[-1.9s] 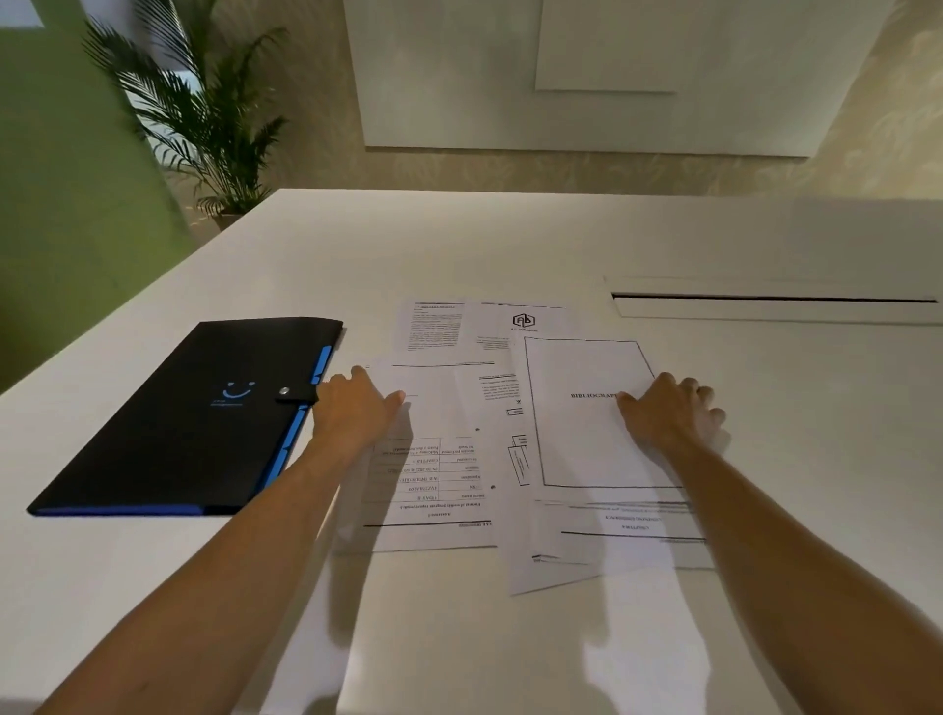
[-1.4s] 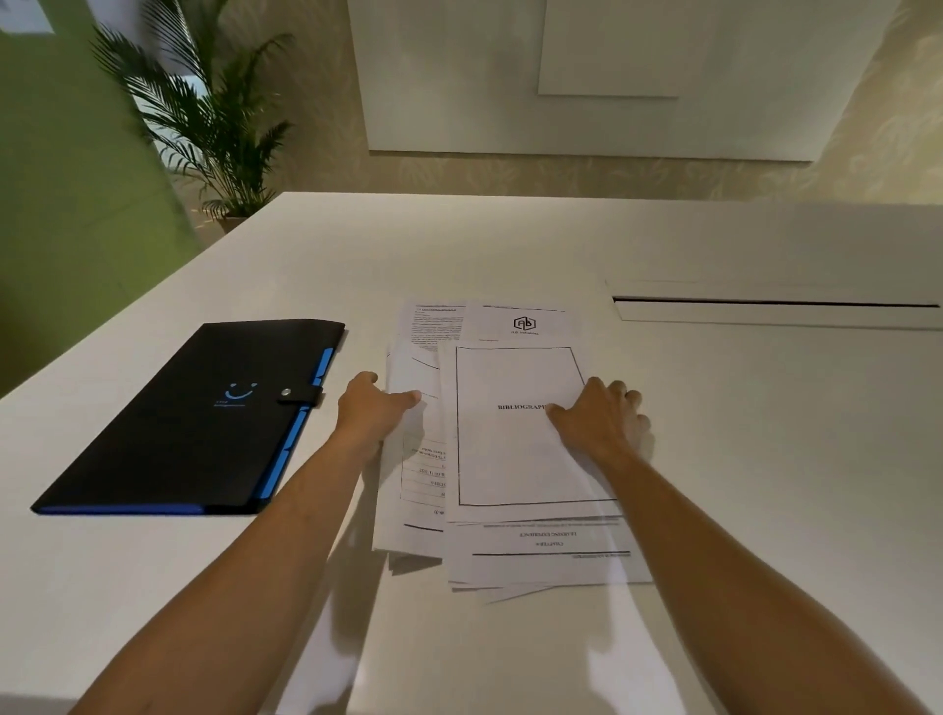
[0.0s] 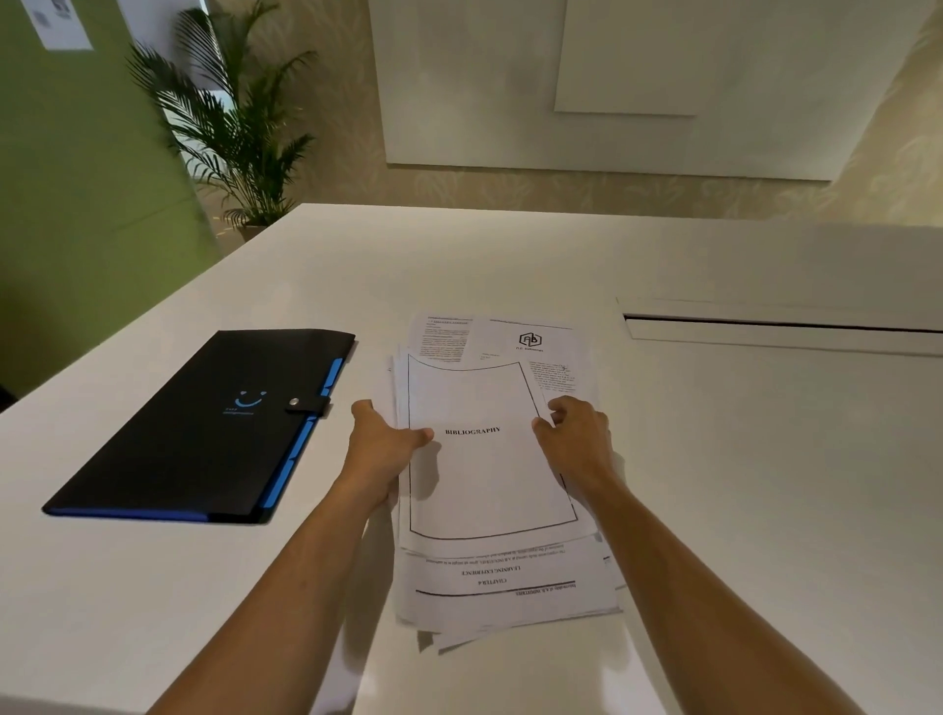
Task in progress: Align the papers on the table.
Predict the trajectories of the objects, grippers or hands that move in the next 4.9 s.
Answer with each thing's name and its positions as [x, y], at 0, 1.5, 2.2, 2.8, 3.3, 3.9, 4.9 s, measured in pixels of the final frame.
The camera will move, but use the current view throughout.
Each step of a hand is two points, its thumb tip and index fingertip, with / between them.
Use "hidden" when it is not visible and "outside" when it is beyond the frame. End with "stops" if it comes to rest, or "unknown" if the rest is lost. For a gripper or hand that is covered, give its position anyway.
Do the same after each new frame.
stack of white printed papers: [489, 464] [515, 337] [519, 331] [578, 402] [541, 402] [529, 410] [526, 407]
left hand: [434, 430]/[385, 408] [469, 301]/[429, 268] [452, 314]/[447, 292] [440, 371]/[398, 367] [458, 369]/[419, 358] [458, 362]/[450, 371] [444, 354]/[446, 377]
right hand: [539, 417]/[551, 404] [567, 358]/[591, 308] [568, 353]/[580, 327] [632, 416]/[630, 401] [594, 413]/[599, 387] [578, 420]/[578, 397] [586, 405]/[593, 399]

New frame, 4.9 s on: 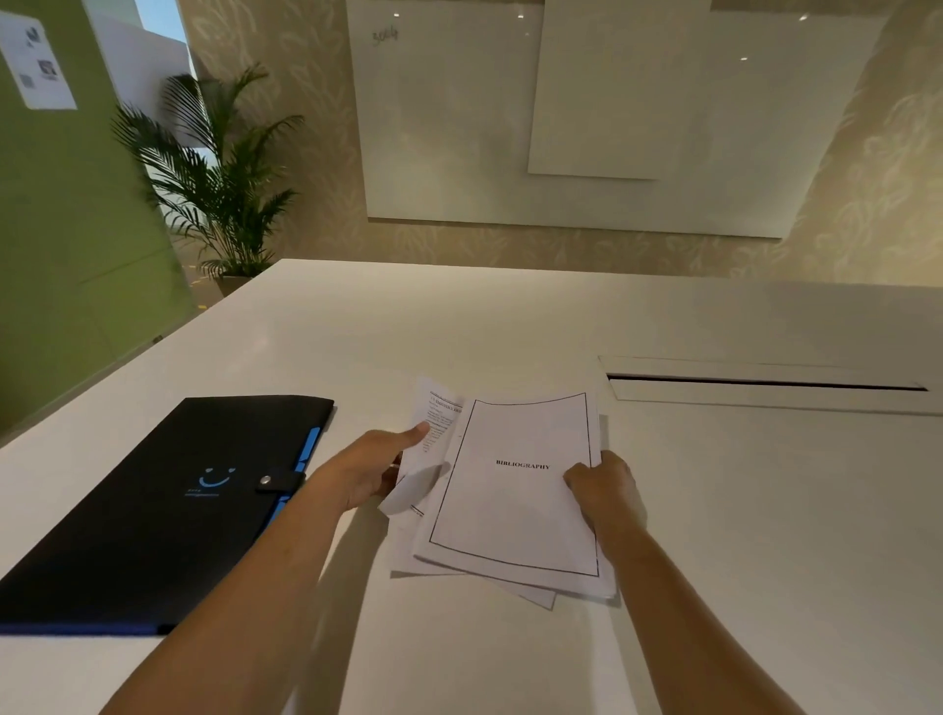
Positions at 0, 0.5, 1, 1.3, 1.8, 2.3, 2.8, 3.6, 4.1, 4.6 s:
stack of white printed papers: [516, 479] [504, 481] [503, 457] [506, 375] [502, 392] [499, 393] [499, 393] [493, 373] [482, 383] [533, 403]
left hand: [430, 425]/[431, 448] [457, 447]/[429, 442] [451, 420]/[436, 383] [440, 349]/[418, 310] [455, 357]/[433, 326] [448, 388]/[439, 362] [450, 412]/[460, 399] [465, 405]/[459, 400] [454, 418]/[443, 410] [413, 413]/[405, 391]
right hand: [578, 476]/[583, 468] [556, 486]/[554, 466] [559, 451]/[553, 435] [574, 376]/[582, 335] [565, 396]/[579, 349] [559, 426]/[573, 388] [555, 453]/[565, 419] [559, 448]/[563, 430] [545, 449]/[556, 421] [614, 429]/[622, 409]

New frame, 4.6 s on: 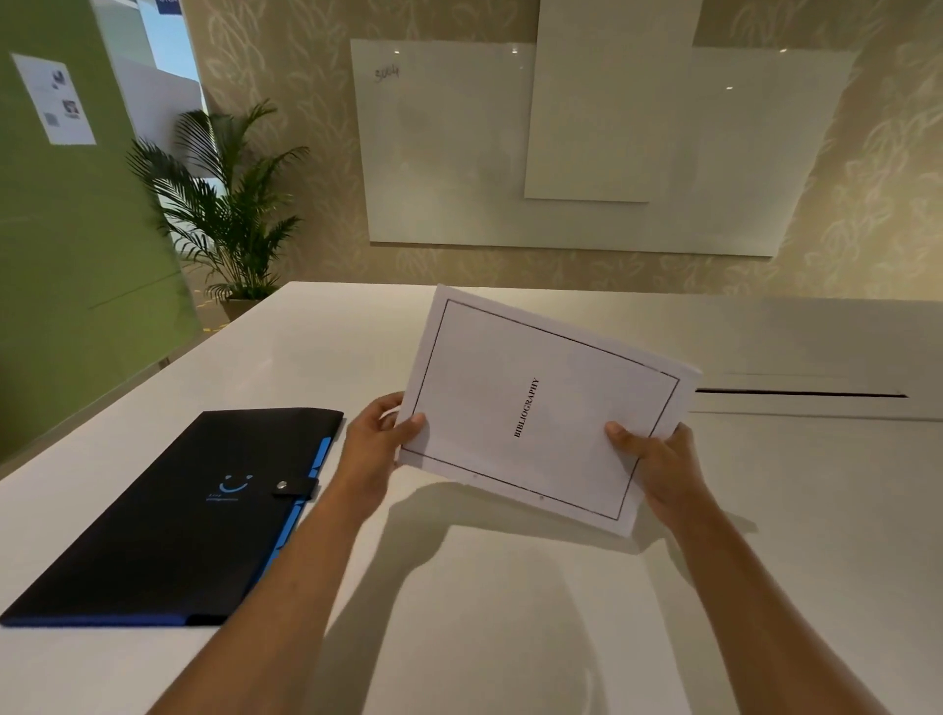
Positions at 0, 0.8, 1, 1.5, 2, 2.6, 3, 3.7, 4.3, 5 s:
stack of white printed papers: [530, 408] [496, 426] [495, 429] [494, 427] [493, 426] [494, 428] [503, 413] [483, 392] [491, 384] [482, 413]
left hand: [421, 419]/[413, 399] [422, 413]/[380, 381] [427, 405]/[358, 347] [421, 395]/[397, 354] [411, 405]/[370, 359] [400, 444]/[397, 429] [371, 401]/[367, 390] [447, 391]/[437, 386] [435, 358]/[433, 346] [435, 415]/[420, 395]
right hand: [606, 432]/[613, 413] [576, 441]/[602, 401] [575, 426]/[651, 353] [590, 409]/[615, 355] [598, 430]/[616, 372] [584, 453]/[588, 426] [588, 452]/[589, 432] [512, 480]/[513, 472] [539, 416]/[548, 384] [538, 433]/[549, 404]

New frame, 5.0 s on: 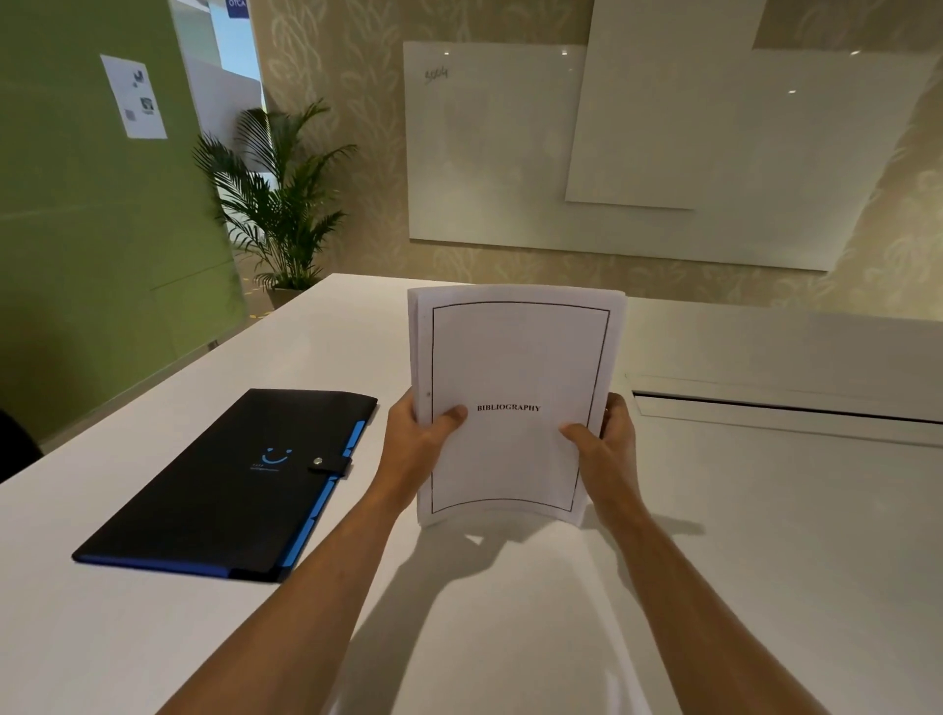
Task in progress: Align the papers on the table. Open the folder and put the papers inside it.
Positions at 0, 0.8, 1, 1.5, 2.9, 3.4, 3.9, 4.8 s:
stack of white printed papers: [510, 405] [510, 405] [510, 405] [509, 405] [466, 485] [463, 496] stops
left hand: [465, 404]/[452, 383] [453, 407]/[442, 377] [452, 407]/[448, 378] [453, 407]/[440, 380] [415, 488]/[409, 458] [394, 462]/[395, 453] [286, 471]/[290, 455] [303, 467]/[292, 454]
right hand: [564, 429]/[577, 401] [570, 432]/[577, 404] [565, 430]/[568, 403] [566, 426]/[565, 405] [521, 495]/[532, 460] [510, 480]/[526, 468] [333, 451]/[347, 447] [314, 477]/[318, 438]

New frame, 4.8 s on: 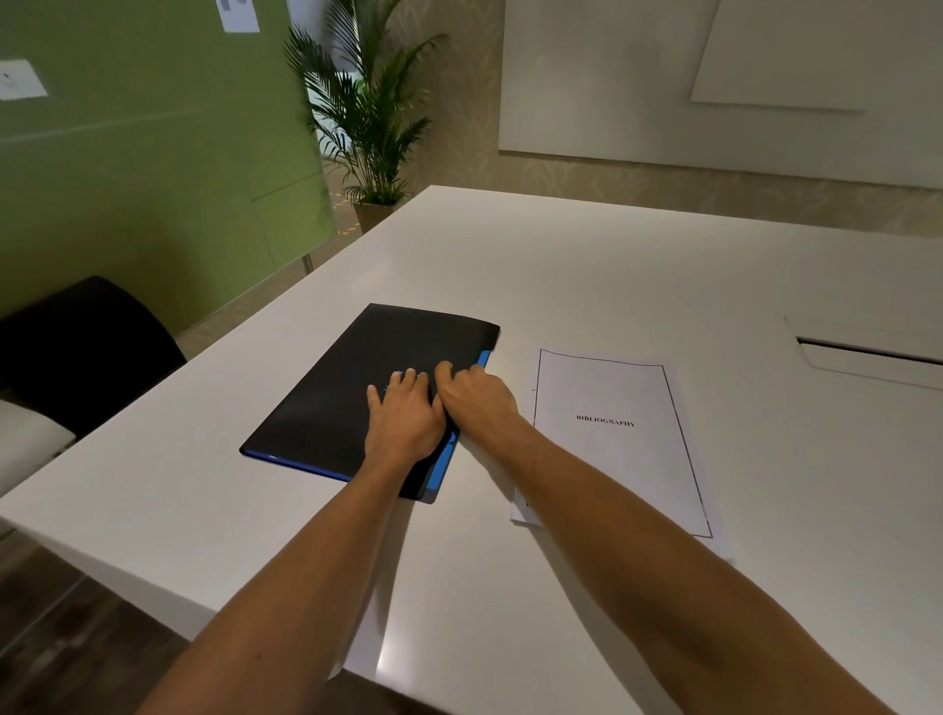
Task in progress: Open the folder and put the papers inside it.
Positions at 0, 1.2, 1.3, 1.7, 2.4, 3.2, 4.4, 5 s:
stack of white printed papers: [609, 432] [609, 432] [609, 432] [609, 432] [609, 432] [611, 434] [613, 433] [653, 376]
black and blue smiley folder: [380, 395] [407, 371] [410, 370] [421, 370] [427, 389] [438, 391] [433, 392] [444, 392]
left hand: [437, 389]/[422, 373] [489, 369]/[438, 311] [484, 380]/[438, 309] [444, 352]/[434, 306] [484, 375]/[469, 378] [528, 425]/[489, 396] [530, 424]/[487, 389] [485, 384]/[483, 390]
right hand: [446, 399]/[450, 360] [519, 357]/[510, 345] [524, 360]/[512, 346] [527, 358]/[517, 344] [627, 389]/[647, 382] [675, 416]/[687, 437] [667, 431]/[679, 434] [715, 383]/[722, 365]

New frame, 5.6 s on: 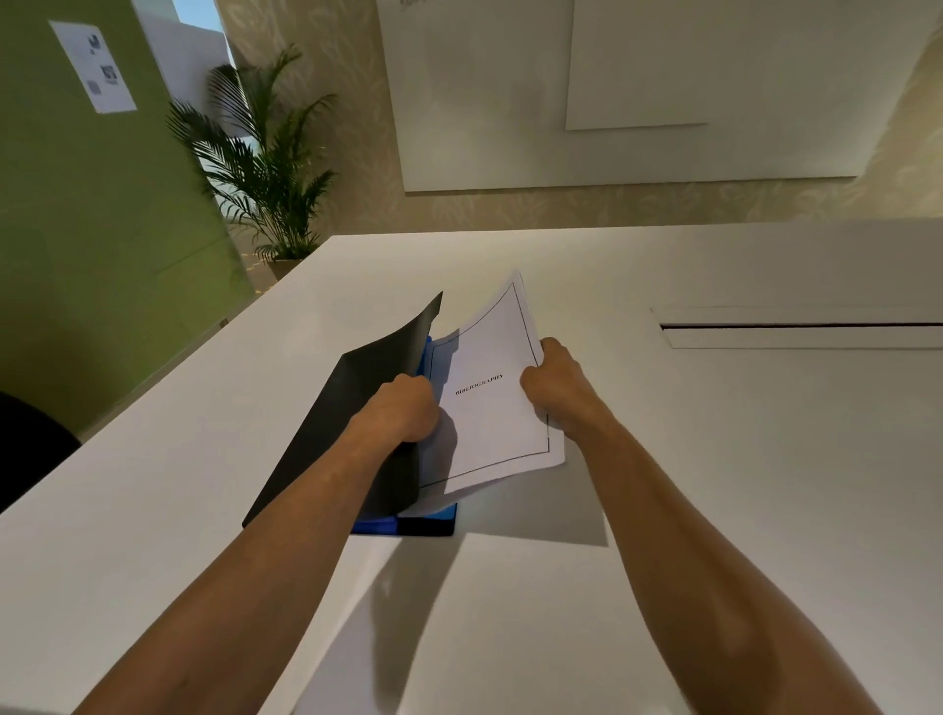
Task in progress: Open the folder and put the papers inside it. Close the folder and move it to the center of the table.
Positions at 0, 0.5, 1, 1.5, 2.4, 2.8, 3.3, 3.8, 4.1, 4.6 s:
stack of white printed papers: [483, 394] [497, 403] [508, 353] [537, 366] hidden hidden hidden hidden hidden hidden
black and blue smiley folder: [365, 427] [409, 427] [456, 423] [470, 432] [474, 436] [473, 436] [471, 437] [473, 438] [505, 428] [574, 321]
left hand: [426, 403]/[420, 410] [462, 396]/[452, 399] [510, 379]/[499, 386] [539, 403]/[537, 393] [540, 444]/[526, 438] [532, 439]/[536, 415] [526, 437]/[526, 416] [464, 432]/[421, 404] [454, 408]/[425, 387] [524, 335]/[512, 314]
right hand: [536, 372]/[528, 356] [528, 381]/[533, 361] [484, 405]/[499, 390] [552, 403]/[567, 386] [551, 425]/[546, 417] [547, 427]/[546, 419] [546, 432]/[548, 420] [535, 463]/[567, 473] [562, 449]/[589, 441] [637, 358]/[654, 337]

